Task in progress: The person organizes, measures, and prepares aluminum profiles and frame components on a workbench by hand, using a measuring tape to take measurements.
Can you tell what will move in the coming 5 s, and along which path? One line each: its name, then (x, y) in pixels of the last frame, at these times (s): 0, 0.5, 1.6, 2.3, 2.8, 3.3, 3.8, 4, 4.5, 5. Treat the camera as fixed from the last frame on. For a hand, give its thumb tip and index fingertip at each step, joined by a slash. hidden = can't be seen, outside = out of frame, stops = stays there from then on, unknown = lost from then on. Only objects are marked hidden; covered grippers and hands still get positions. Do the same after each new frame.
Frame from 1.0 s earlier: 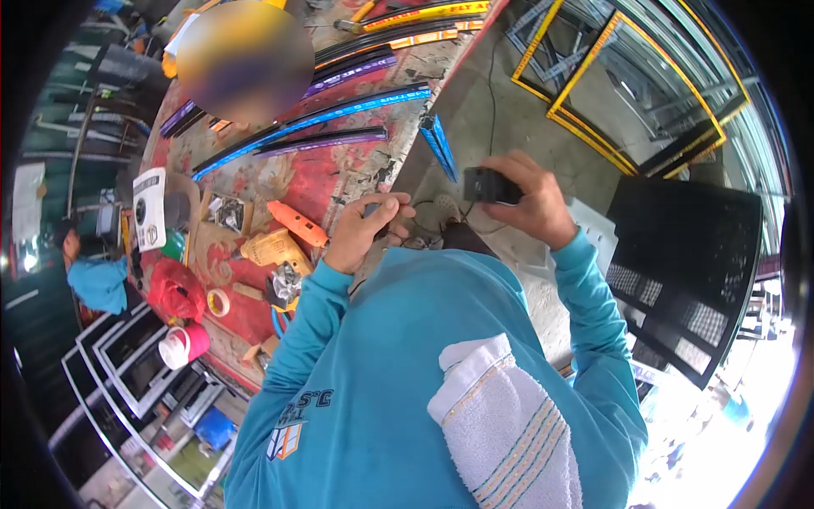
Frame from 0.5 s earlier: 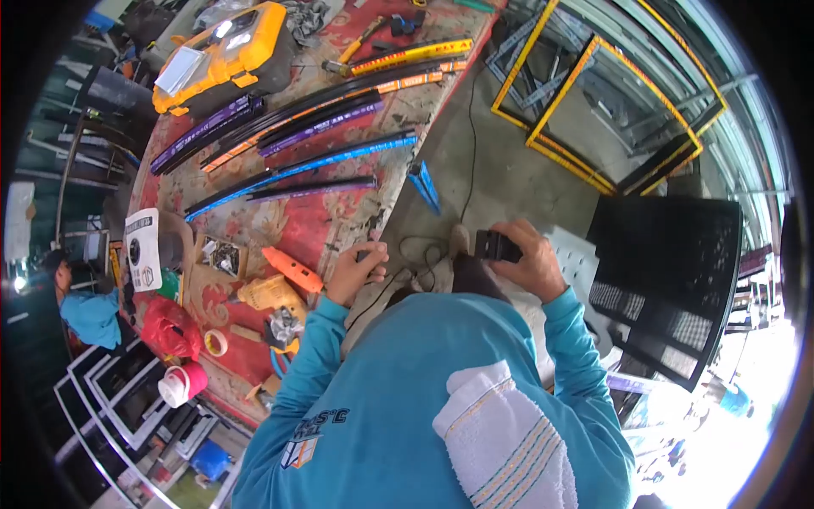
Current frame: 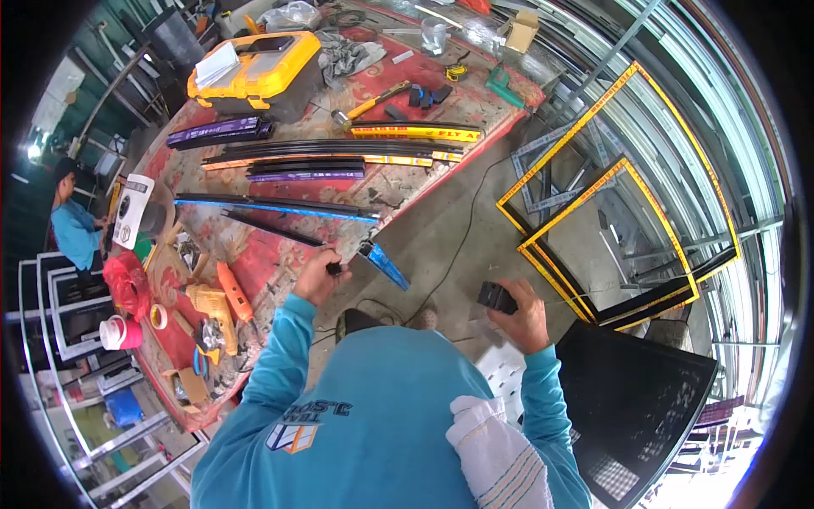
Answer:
stack of black plastic pieces: (497, 298) (534, 224) (469, 106) stops
small black plastic piece: (333, 268) (455, 156) (439, 217) (486, 252) hidden hidden hidden hidden hidden hidden
white power strip: hidden hidden (385, 334) (385, 334) (385, 334) (385, 334) (385, 334) (385, 334) (391, 346) (405, 358)
left hand: (336, 252)/(338, 249) (464, 158)/(457, 159) (449, 213)/(430, 218) (494, 247)/(479, 253) (458, 108)/(443, 109) (478, 287)/(474, 294) (447, 326)/(446, 330) (421, 343)/(417, 347) (406, 352)/(407, 352) (407, 364)/(412, 364)
right hand: (492, 310)/(498, 282) (533, 230)/(536, 204) (468, 107)/(469, 96) (466, 110)/(467, 97) (467, 110)/(466, 90) (491, 108)/(497, 95) (418, 334)/(418, 332) (402, 331)/(404, 324) (398, 336)/(398, 330) (401, 352)/(399, 351)

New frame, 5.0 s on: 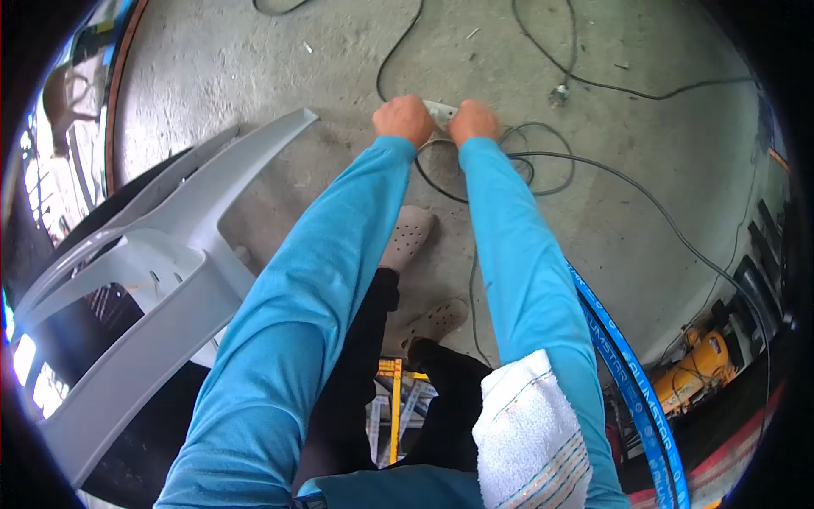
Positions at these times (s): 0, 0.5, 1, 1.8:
white power strip: (439, 115) (428, 76) (428, 76) hidden
left hand: (427, 111)/(411, 116) (369, 244)/(353, 237) (364, 479)/(343, 446) outside
right hand: (460, 120)/(463, 116) (436, 381)/(447, 364) outside outside

